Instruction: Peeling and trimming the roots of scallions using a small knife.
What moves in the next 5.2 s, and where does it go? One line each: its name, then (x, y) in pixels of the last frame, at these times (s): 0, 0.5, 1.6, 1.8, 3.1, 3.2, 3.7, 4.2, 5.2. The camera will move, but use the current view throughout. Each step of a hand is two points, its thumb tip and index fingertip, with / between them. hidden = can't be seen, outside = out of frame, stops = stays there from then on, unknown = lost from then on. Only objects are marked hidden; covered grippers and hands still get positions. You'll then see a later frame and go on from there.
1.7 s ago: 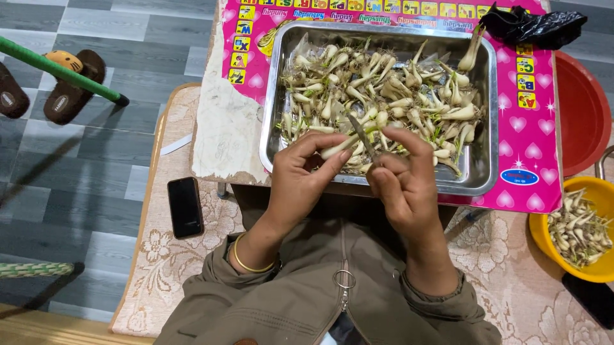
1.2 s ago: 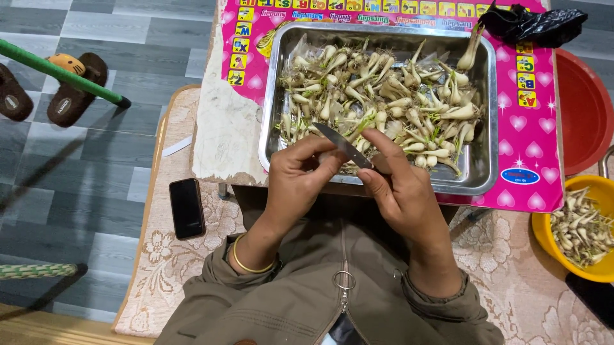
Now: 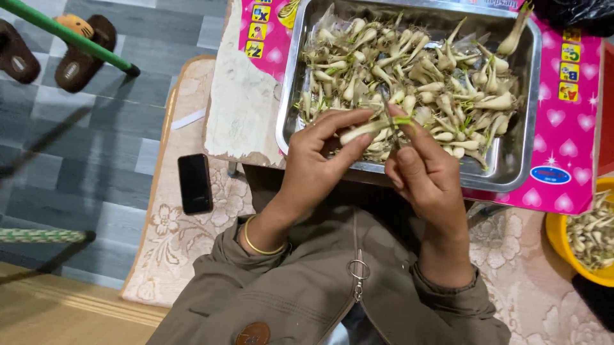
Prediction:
small knife with yellow handle: (396, 142) (413, 151) (457, 141) (424, 160) (426, 146) (411, 153) (437, 147) (437, 131) (400, 156)
white scallion bulb with green stem: (366, 129) (361, 125) (366, 130) (368, 128) (361, 111) (359, 114) (361, 113) (356, 114) (365, 123)
left hand: (371, 136)/(369, 111) (359, 140)/(356, 123) (360, 135)/(357, 135) (360, 134)/(356, 132) (358, 121)/(343, 96) (359, 124)/(344, 100) (358, 122)/(353, 101) (354, 123)/(339, 91) (351, 121)/(363, 116)
right hand: (402, 148)/(393, 106) (415, 155)/(410, 113) (467, 143)/(471, 89) (427, 162)/(424, 112) (433, 132)/(428, 115) (404, 149)/(408, 108) (446, 127)/(429, 92) (443, 124)/(425, 99) (400, 157)/(389, 117)

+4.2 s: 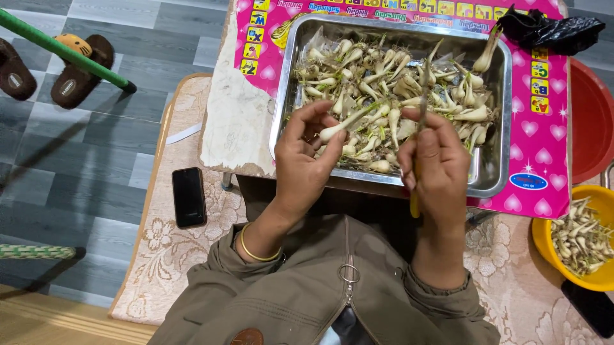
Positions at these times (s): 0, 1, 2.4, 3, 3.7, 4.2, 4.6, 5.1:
small knife with yellow handle: (419, 139) (386, 162) (398, 150) (409, 159) (401, 158) (384, 162) (377, 161) (367, 163)
white scallion bulb with green stem: (344, 124) (353, 132) (352, 142) (318, 112) (333, 132) (343, 140) (339, 134) (338, 134)
left hand: (344, 133)/(328, 103) (340, 131)/(352, 126) (359, 138)/(363, 133) (316, 118)/(322, 105) (342, 130)/(344, 119) (355, 141)/(357, 131) (349, 139)/(354, 137) (347, 139)/(351, 141)
right hand: (425, 133)/(408, 110) (387, 163)/(375, 127) (393, 138)/(392, 108) (403, 140)/(389, 169) (406, 147)/(399, 119) (389, 171)/(381, 129) (381, 171)/(367, 132) (370, 171)/(362, 131)

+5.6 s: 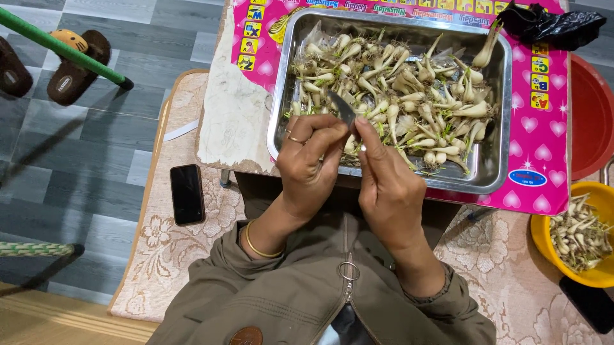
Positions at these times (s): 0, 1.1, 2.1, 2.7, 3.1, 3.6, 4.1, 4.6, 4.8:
small knife with yellow handle: (363, 149) (385, 155) (397, 143) (393, 145) (370, 157) (369, 153) (375, 140) (401, 144) (393, 159)
left hand: (345, 129)/(347, 132) (346, 135)/(347, 105) (357, 136)/(349, 131) (346, 135)/(352, 122) (343, 134)/(350, 139) (344, 144)/(351, 145) (344, 136)/(350, 137) (346, 139)/(347, 117) (348, 139)/(350, 122)
right hand: (363, 148)/(356, 117) (397, 164)/(377, 123) (368, 133)/(369, 130) (370, 131)/(370, 130) (380, 162)/(374, 114) (369, 163)/(358, 129) (379, 145)/(368, 114) (403, 139)/(402, 110) (391, 169)/(383, 129)

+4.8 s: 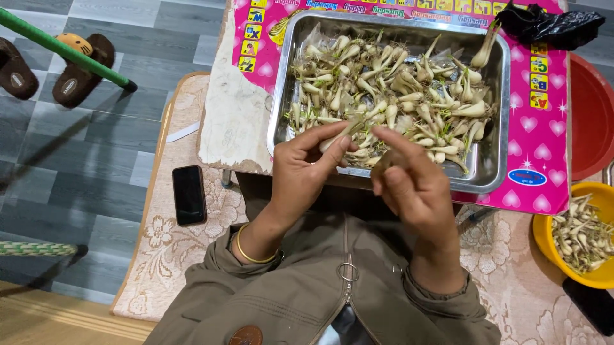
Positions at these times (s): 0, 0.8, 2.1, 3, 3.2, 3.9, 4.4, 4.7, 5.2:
small knife with yellow handle: (391, 158) (417, 138) (380, 152) (409, 148) (373, 159) (378, 161) (396, 138) (396, 131) (396, 147)
left hand: (347, 139)/(349, 122) (343, 129)/(351, 119) (347, 131)/(358, 124) (341, 129)/(355, 124) (337, 129)/(347, 114) (327, 123)/(346, 124) (333, 124)/(352, 124) (346, 136)/(353, 123) (337, 132)/(347, 121)
right hand: (389, 169)/(381, 129) (423, 128)/(396, 132) (378, 158)/(366, 120) (413, 132)/(405, 91) (373, 161)/(368, 116) (384, 162)/(375, 118) (402, 141)/(400, 100) (402, 136)/(391, 124) (391, 154)/(387, 112)

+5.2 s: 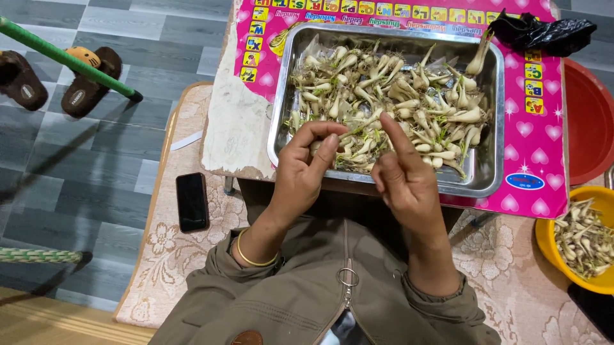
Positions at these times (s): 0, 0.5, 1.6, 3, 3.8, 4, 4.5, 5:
small knife with yellow handle: (391, 151) (360, 166) (384, 149) (363, 165) (359, 164) (358, 163) (359, 150) (386, 151)
white scallion bulb with green stem: (338, 137) (328, 139) (333, 140) (336, 138) (334, 145) (335, 145) (343, 155) (336, 129)
left hand: (334, 137)/(344, 127) (337, 137)/(338, 126) (344, 142)/(330, 121) (335, 140)/(340, 126) (340, 142)/(345, 138) (342, 143)/(345, 140) (349, 150)/(353, 151) (330, 130)/(342, 112)
right hand: (387, 158)/(383, 118) (362, 171)/(367, 129) (380, 157)/(377, 114) (370, 174)/(357, 135) (363, 173)/(352, 136) (361, 174)/(352, 137) (366, 163)/(364, 129) (384, 143)/(375, 114)

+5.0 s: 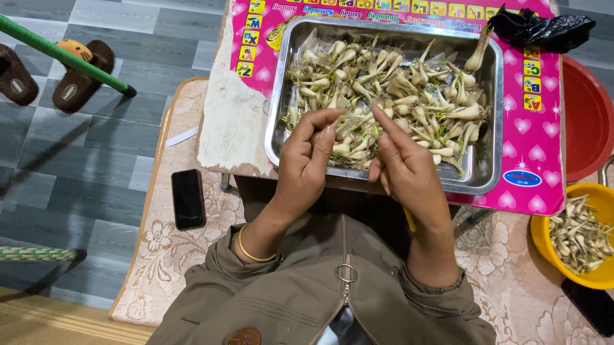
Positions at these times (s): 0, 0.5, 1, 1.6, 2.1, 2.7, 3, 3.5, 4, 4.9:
small knife with yellow handle: (386, 149) (373, 155) (418, 128) (375, 157) (377, 157) (360, 161) (359, 151) (381, 144) (352, 150) (377, 143)
white scallion bulb with green stem: (336, 126) (338, 134) (340, 130) (339, 135) (336, 133) (334, 132) (332, 131) (341, 120) (325, 124) (342, 141)
left hand: (329, 127)/(342, 108) (334, 135)/(347, 125) (337, 134)/(347, 121) (338, 137)/(343, 124) (333, 136)/(334, 117) (335, 134)/(336, 134) (335, 132)/(338, 131) (335, 126)/(328, 124) (335, 122)/(325, 120) (352, 142)/(353, 135)
right hand: (383, 140)/(374, 110) (380, 164)/(360, 127) (423, 126)/(425, 90) (363, 164)/(360, 119) (371, 166)/(365, 121) (364, 166)/(361, 120) (361, 163)/(349, 130) (385, 147)/(374, 112) (353, 159)/(360, 112) (365, 146)/(368, 137)

